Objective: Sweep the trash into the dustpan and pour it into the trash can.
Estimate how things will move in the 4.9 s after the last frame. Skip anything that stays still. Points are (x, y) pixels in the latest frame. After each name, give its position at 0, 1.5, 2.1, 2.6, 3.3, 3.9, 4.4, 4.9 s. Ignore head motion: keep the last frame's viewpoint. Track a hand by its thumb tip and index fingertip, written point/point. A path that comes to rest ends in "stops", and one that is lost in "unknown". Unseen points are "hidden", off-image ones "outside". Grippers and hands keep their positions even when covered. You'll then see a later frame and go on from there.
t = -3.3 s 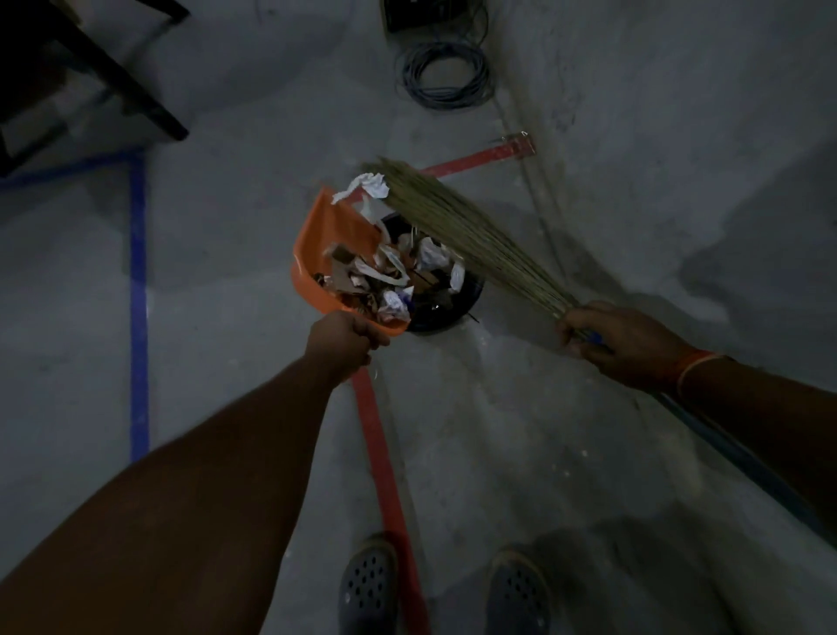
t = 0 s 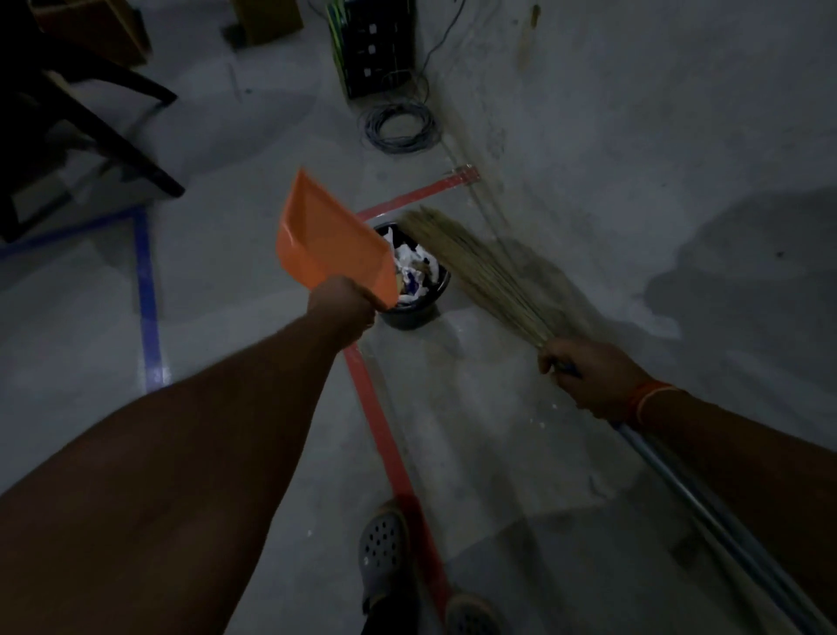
orange plastic dustpan: (333, 245) outside outside outside outside outside outside outside
grass broom with metal handle: (536, 335) outside outside outside outside outside outside outside
left hand: (363, 275)/(370, 266) outside outside outside outside outside outside outside
right hand: (558, 374)/(548, 369) outside outside outside outside outside outside outside

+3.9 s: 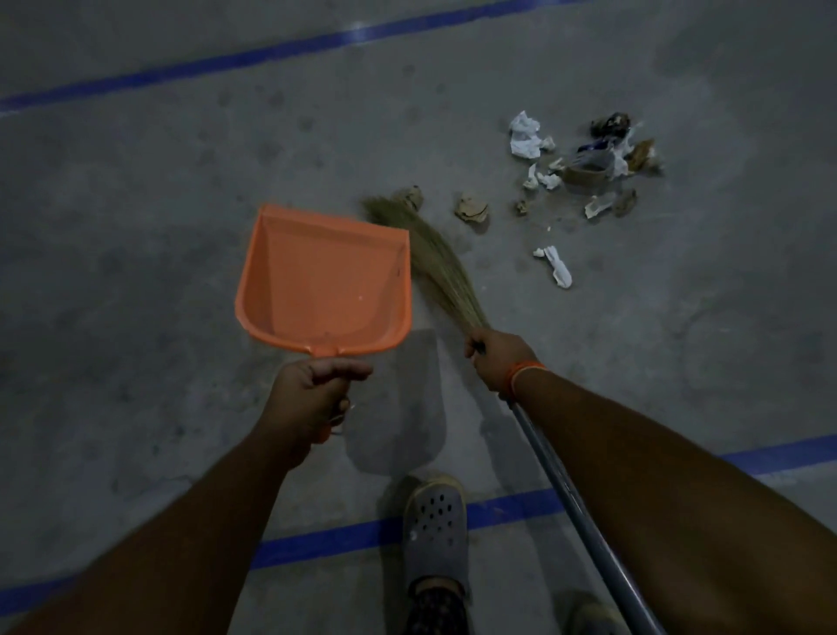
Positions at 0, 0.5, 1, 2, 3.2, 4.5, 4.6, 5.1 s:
orange plastic dustpan: (327, 284) (378, 260) (493, 216) (524, 207) (472, 279) (433, 271) (431, 269) (434, 262)
grass broom with metal handle: (481, 334) (650, 314) (759, 229) (715, 274) (644, 294) (644, 234) (642, 218) (608, 198)
used tape roll: (588, 169) (588, 169) (588, 169) (566, 172) (541, 201) (493, 221) (492, 219) (492, 211)
crumpled brown tape ball: (468, 204) (533, 192) (521, 201) (521, 201) (521, 201) (465, 207) stops
dark shiny wrapper: (611, 127) (611, 127) (611, 127) (545, 119) (513, 150) (513, 150) (513, 150) (502, 144)
twisted white paper strip: (441, 225) (473, 201) hidden hidden (425, 203) stops
twisted white paper strip: (556, 266) (556, 266) (556, 266) (556, 266) (556, 266) (451, 260) stops
left hand: (343, 378)/(365, 372) (379, 359)/(405, 357) (484, 299)/(505, 297) (515, 285)/(537, 281) (426, 321)/(442, 321) (397, 320)/(412, 320) (397, 319)/(411, 319) (403, 311)/(413, 312)
right hand: (484, 358)/(468, 356) (645, 345)/(638, 345) (747, 258)/(739, 257) (719, 309)/(713, 304) (648, 321)/(644, 324) (649, 268)/(642, 266) (647, 250)/(641, 249) (618, 227)/(613, 225)

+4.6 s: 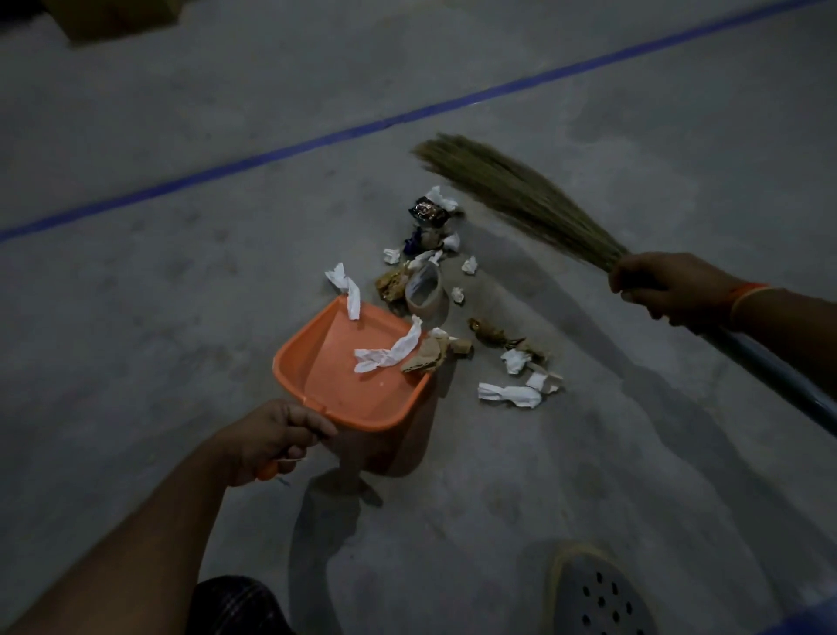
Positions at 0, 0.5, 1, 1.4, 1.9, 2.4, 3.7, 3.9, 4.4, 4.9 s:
orange plastic dustpan: (354, 365) (361, 355) (362, 355) (366, 362) (369, 359) (342, 384) (307, 374) (279, 386) (205, 430) (214, 407)
grass broom with metal handle: (607, 254) (559, 246) (554, 313) (568, 350) (592, 379) (559, 261) (545, 370) (514, 355) (393, 293) (388, 330)
used tape roll: (425, 291) (429, 284) (433, 287) (420, 314) (392, 367) (365, 387) (328, 387) (308, 396) (245, 434) (254, 410)
crumpled brown tape ball: (394, 283) (394, 283) (391, 290) (388, 299) (395, 305) (402, 310) (337, 347) (333, 342) (272, 331) (272, 356)
dark shiny wrapper: (429, 212) (425, 211) (377, 257) (335, 270) (284, 287) (234, 303) (234, 303) (234, 303) (234, 303) (216, 321)
crumpled white paper: hidden hidden (398, 255) (335, 278) (256, 308) (256, 308) (256, 308) (256, 308) (256, 308) (244, 330)
twisted white paper strip: (347, 288) (347, 288) (347, 288) (347, 288) (368, 304) (349, 298) (270, 345) (240, 356) (152, 399) (169, 378)
twisted white paper strip: (390, 351) (389, 348) (390, 349) (378, 362) (357, 359) (322, 390) (282, 390) (260, 403) (189, 452) (206, 430)
left hand: (311, 444)/(333, 440) (322, 430)/(338, 429) (321, 430)/(340, 428) (323, 438)/(342, 434) (330, 437)/(352, 434) (288, 467)/(304, 466) (264, 459)/(284, 455) (236, 477)/(253, 471) (156, 533)/(176, 523) (192, 498)/(210, 485)
right hand: (627, 292)/(619, 292) (582, 276)/(576, 275) (583, 347)/(573, 345) (599, 392)/(590, 389) (637, 431)/(627, 434) (582, 296)/(574, 295) (591, 414)/(580, 415) (559, 399)/(544, 401) (425, 322)/(414, 323) (422, 351)/(413, 353)

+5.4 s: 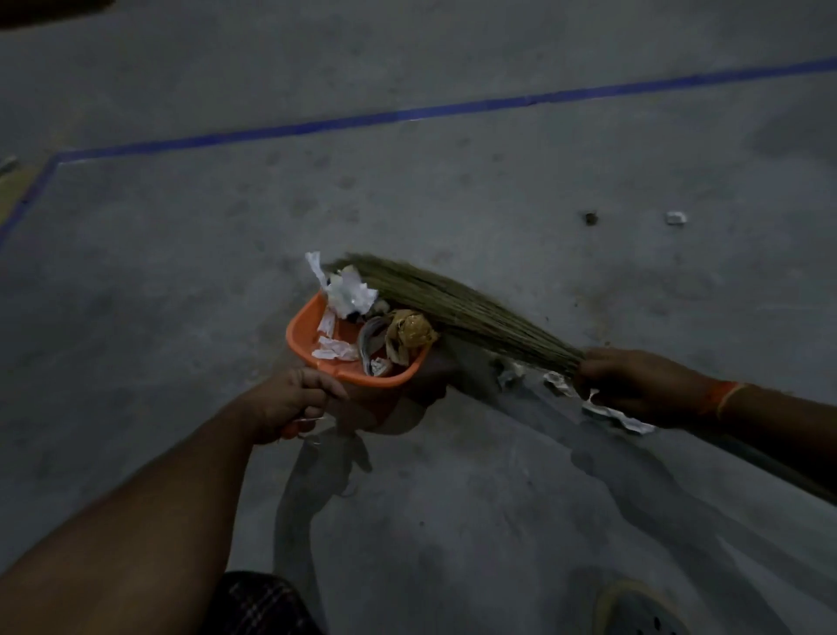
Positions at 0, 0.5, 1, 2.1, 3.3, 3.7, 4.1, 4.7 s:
orange plastic dustpan: (360, 340) (449, 326) (431, 401) (446, 414) (458, 411) (469, 392) (504, 340) (498, 315)
grass broom with metal handle: (560, 356) (706, 398) (833, 517) (756, 530) (717, 525) (733, 530) outside (781, 303)
used tape roll: (375, 346) (455, 355) (427, 433) (443, 447) (453, 443) (470, 422) (502, 370) (496, 339)
crumpled brown tape ball: (413, 330) (500, 338) (473, 424) (488, 439) (499, 435) (513, 416) (544, 369) (531, 340)
dark shiny wrapper: (380, 266) (423, 270) (415, 329) (424, 342) (433, 335) (441, 319) (471, 275) (457, 268)
crumpled white paper: (351, 292) (399, 304) (383, 357) (393, 368) (405, 361) (414, 346) (441, 300) (429, 292)
twisted white paper strip: (319, 275) (422, 247) (430, 309) (447, 325) (453, 320) (457, 302) (495, 249) (492, 233)
twisted white paper strip: (335, 350) (402, 336) (382, 394) (397, 408) (407, 403) (421, 387) (453, 335) (452, 310)
folded white paper scrap: (620, 418) (620, 418) (620, 418) (620, 418) (549, 438) (562, 438) (585, 409) (585, 409)
left hand: (323, 407)/(343, 401) (380, 403)/(397, 404) (335, 468)/(347, 475) (351, 486)/(365, 494) (368, 476)/(381, 484) (382, 463)/(401, 471) (423, 403)/(435, 409) (426, 371)/(434, 373)
right hand: (591, 399)/(586, 399) (736, 461)/(724, 456) outside (771, 595)/(755, 586) (738, 582)/(735, 588) (763, 600)/(758, 608) outside (788, 344)/(780, 340)

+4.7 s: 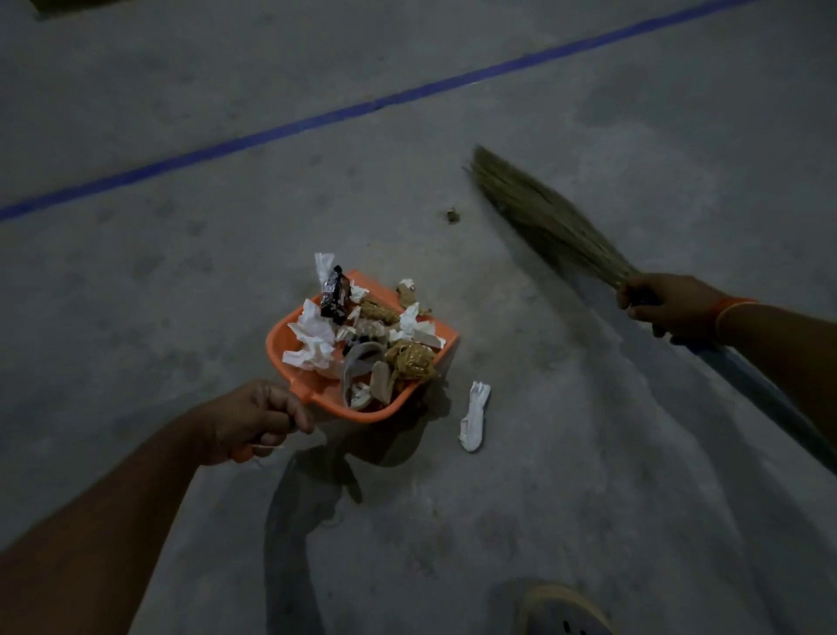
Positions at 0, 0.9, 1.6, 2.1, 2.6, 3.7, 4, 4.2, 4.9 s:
orange plastic dustpan: (360, 350) (320, 422) (300, 480) (279, 544) (271, 538) (272, 517) (284, 505) (282, 508) (260, 540)
grass broom with metal handle: (617, 272) (632, 482) (541, 598) (596, 598) (506, 615) (520, 414) (486, 386) (497, 403) (598, 550)
used tape roll: (364, 374) (324, 454) (305, 512) (284, 580) (280, 570) (284, 541) (297, 530) (295, 533) (274, 566)
crumpled brown tape ball: (411, 360) (378, 437) (361, 492) (345, 558) (340, 547) (339, 513) (351, 502) (349, 505) (328, 535)
dark shiny wrapper: (335, 295) (299, 361) (272, 423) (243, 480) (238, 475) (231, 464) (245, 454) (244, 457) (224, 490)
crumpled white paper: (313, 326) (270, 396) (244, 460) (215, 521) (209, 516) (210, 505) (225, 493) (222, 497) (200, 532)
twisted white paper strip: (324, 268) (287, 330) (257, 394) (226, 448) (220, 445) (210, 440) (222, 431) (222, 435) (200, 465)
twisted white paper strip: (307, 357) (260, 432) (236, 497) (210, 560) (202, 557) (210, 544) (226, 533) (221, 537) (198, 573)
folded white paper scrap: (475, 416) (475, 416) (451, 432) (407, 451) (362, 499) outside stops
left hand: (289, 434)/(302, 431) (229, 524)/(247, 522) (209, 595)/(229, 581) outside outside (203, 627)/outside (218, 614)/(233, 624) (214, 617)/(227, 627) outside
right hand: (632, 310)/(624, 308) (666, 551)/(656, 564) outside outside outside (535, 456)/(529, 456) (505, 422)/(498, 422) (527, 438)/(518, 440) (628, 612)/(610, 611)

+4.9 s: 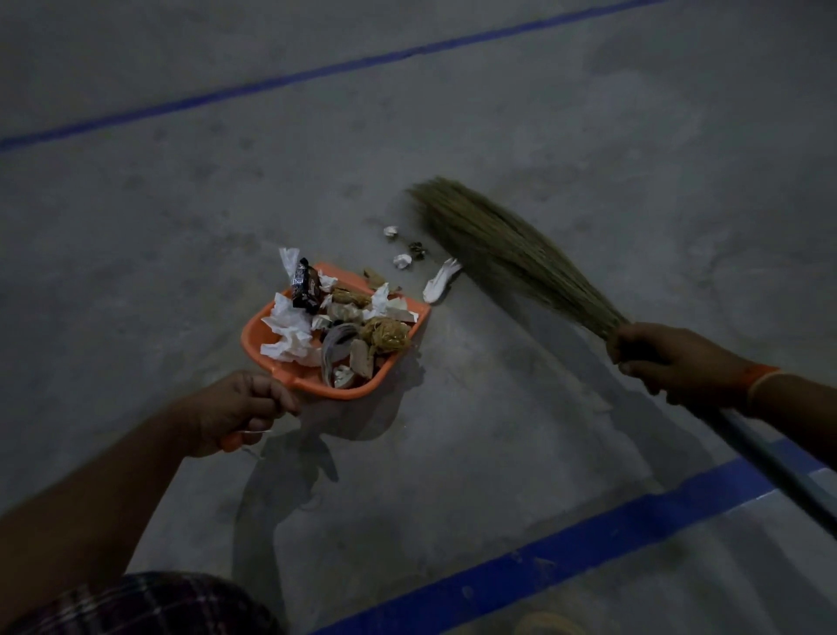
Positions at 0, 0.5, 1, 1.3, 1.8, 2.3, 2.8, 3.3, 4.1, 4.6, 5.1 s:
orange plastic dustpan: (332, 333) (343, 339) (346, 337) (346, 335) (330, 341) (328, 341) (378, 268) (701, 94) hidden hidden hidden
grass broom with metal handle: (604, 322) (559, 357) (542, 389) (569, 369) (526, 317) (527, 346) (575, 311) outside hidden hidden hidden
used tape roll: (343, 355) (351, 363) (359, 358) (358, 359) (340, 364) (341, 357) (395, 284) (722, 133) hidden hidden hidden
crumpled brown tape ball: (386, 335) (398, 344) (405, 339) (402, 340) (382, 344) (385, 339) (443, 273) (826, 126) hidden hidden hidden
dark shiny wrapper: (307, 287) (318, 291) (322, 287) (321, 289) (302, 296) (302, 289) (359, 210) outside hidden hidden hidden
crumpled white paper: (288, 318) (297, 322) (302, 319) (300, 319) (281, 326) (283, 320) (338, 239) (636, 16) hidden hidden hidden
twisted white paper strip: (290, 262) (301, 267) (306, 263) (305, 264) (285, 271) (292, 261) (350, 177) outside hidden hidden hidden
twisted white paper strip: (285, 350) (294, 353) (303, 349) (301, 350) (282, 357) (285, 350) (341, 272) (626, 84) hidden hidden hidden
folded white paper scrap: (441, 280) (418, 286) (401, 298) (395, 302) (382, 305) (373, 304) (429, 229) outside hidden hidden hidden
left hand: (275, 414)/(289, 413) (280, 422)/(299, 421) (292, 416)/(311, 416) (292, 418)/(311, 417) (271, 427)/(293, 424) (268, 416)/(288, 414) (325, 335)/(346, 336) (590, 222)/(638, 229) unknown
right hand: (626, 365)/(613, 363) (574, 398)/(565, 398) (560, 429)/(553, 432) (589, 410)/(579, 413) (551, 350)/(542, 351) (563, 382)/(554, 381) (604, 355)/(596, 353) outside unknown

